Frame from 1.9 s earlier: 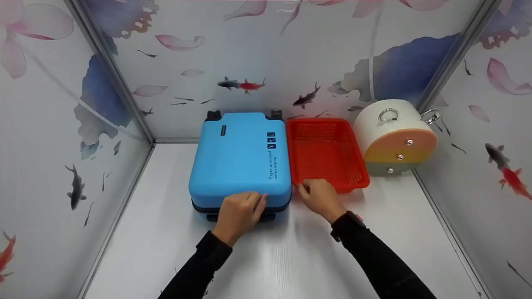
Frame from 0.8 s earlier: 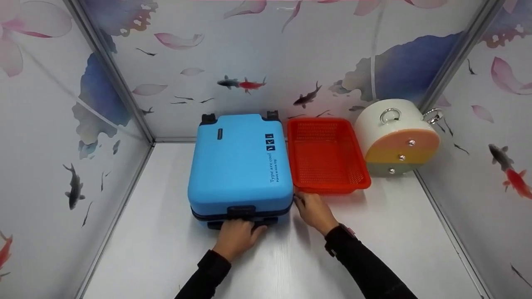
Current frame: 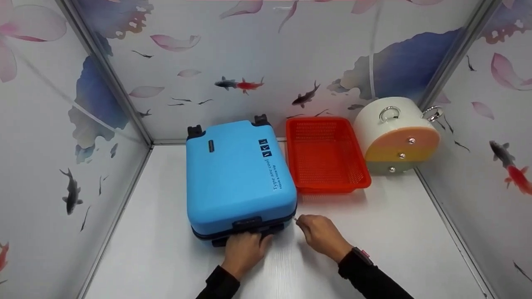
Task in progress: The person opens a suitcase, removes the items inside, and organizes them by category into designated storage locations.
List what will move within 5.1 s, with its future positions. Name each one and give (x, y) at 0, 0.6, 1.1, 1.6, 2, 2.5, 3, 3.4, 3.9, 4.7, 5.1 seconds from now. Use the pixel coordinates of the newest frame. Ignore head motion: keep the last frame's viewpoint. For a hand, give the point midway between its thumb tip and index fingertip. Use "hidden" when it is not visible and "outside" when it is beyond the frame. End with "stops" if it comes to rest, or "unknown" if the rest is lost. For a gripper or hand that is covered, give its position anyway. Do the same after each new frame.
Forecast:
blue hard-shell suitcase: (240, 180) (238, 179) (236, 178) (235, 176) (234, 176) (234, 179) (235, 179) (235, 179) (237, 179) (223, 179) (225, 179)
left hand: (267, 243) (264, 242) (271, 236) (266, 235) (244, 240) (191, 233) (190, 208) (190, 206) (209, 183) (210, 196) (207, 181)
right hand: (301, 225) (277, 232) (260, 179) stops

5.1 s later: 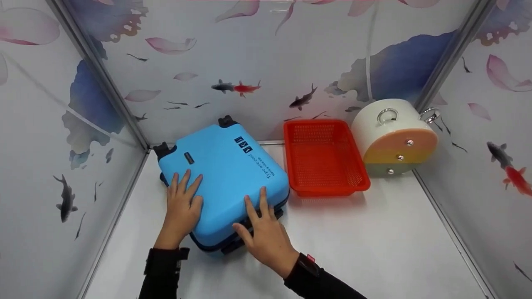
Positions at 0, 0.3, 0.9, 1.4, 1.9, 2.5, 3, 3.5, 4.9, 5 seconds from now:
blue hard-shell suitcase: (223, 184) (218, 181) (221, 179) (218, 174) (217, 173) (217, 174) (218, 173) (216, 174) (222, 174) (221, 174)
left hand: (204, 186) (210, 186) (170, 161) (172, 173) (189, 189) (245, 221) (196, 223) (153, 211) (190, 169) (193, 170)
right hand: (245, 209) (254, 192) (231, 216) (252, 194) (261, 184) (259, 185) (258, 186) (258, 186) (253, 185) (248, 189)

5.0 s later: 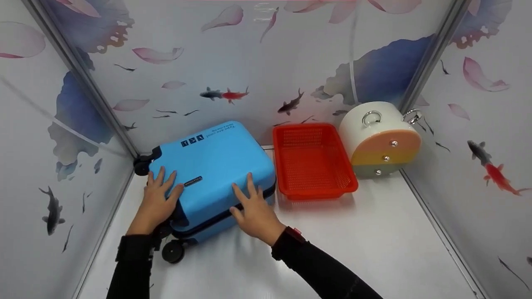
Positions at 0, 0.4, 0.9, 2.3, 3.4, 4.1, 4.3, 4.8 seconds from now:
left hand: (182, 178) (191, 186) (175, 177) (177, 174) (187, 188) stops
right hand: (238, 194) (244, 184) (231, 193) (244, 188) (266, 223) (261, 226) (256, 226) (250, 230)

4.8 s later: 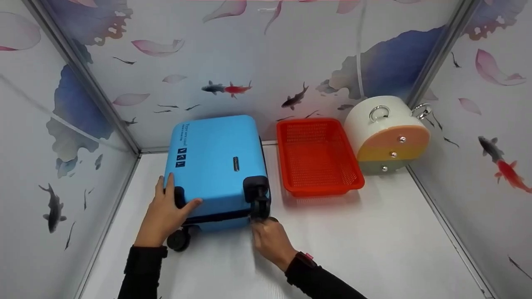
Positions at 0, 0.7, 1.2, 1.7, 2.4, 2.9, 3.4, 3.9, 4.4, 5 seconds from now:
left hand: (189, 186) (190, 187) (190, 187) (220, 219) (215, 227) (183, 233) (168, 226) (154, 199) (210, 201) (219, 192)
right hand: (255, 227) (233, 223) (242, 176) (242, 180) (241, 183) (242, 183) (244, 184) (258, 178) (271, 183) (274, 178)

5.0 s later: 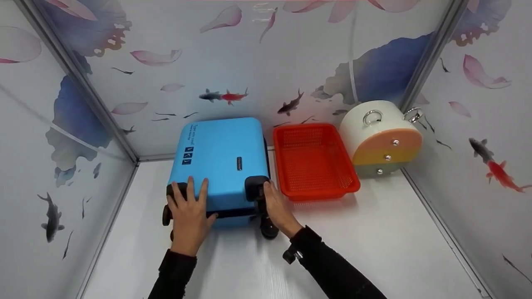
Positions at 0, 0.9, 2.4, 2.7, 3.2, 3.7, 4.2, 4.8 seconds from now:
blue hard-shell suitcase: (220, 173) (216, 164) (183, 181) (185, 181) (185, 181) (184, 183) (181, 190) (180, 197)
red plastic basket: (315, 162) (315, 162) (315, 162) (315, 162) (315, 162) (315, 162) (317, 174) (319, 181)
left hand: (217, 198) (205, 184) (140, 214) (149, 221) (216, 207) (222, 214) (220, 225) (220, 234)
right hand: (271, 182) (276, 201) (275, 204) (276, 204) (294, 197) (303, 200) (305, 215) (307, 226)

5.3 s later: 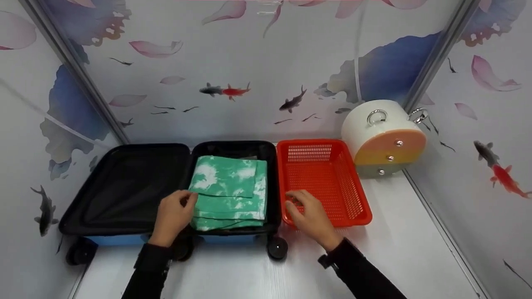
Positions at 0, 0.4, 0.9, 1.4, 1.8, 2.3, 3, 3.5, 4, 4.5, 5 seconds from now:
green and white tie-dye garment: (229, 192) (231, 190) (233, 189) (232, 186) (247, 179) (276, 179) (302, 190) (315, 177) (321, 178) (319, 181) (319, 183)
left hand: (204, 197) (206, 175) (207, 175) (207, 176) (212, 175) (240, 181) (267, 179) (286, 167) (297, 171) (306, 177) (313, 198)
right hand: (288, 199) (265, 182) (264, 178) (255, 174) (259, 161) (298, 158) (321, 177) (339, 164) (344, 165) (338, 169) (333, 178)

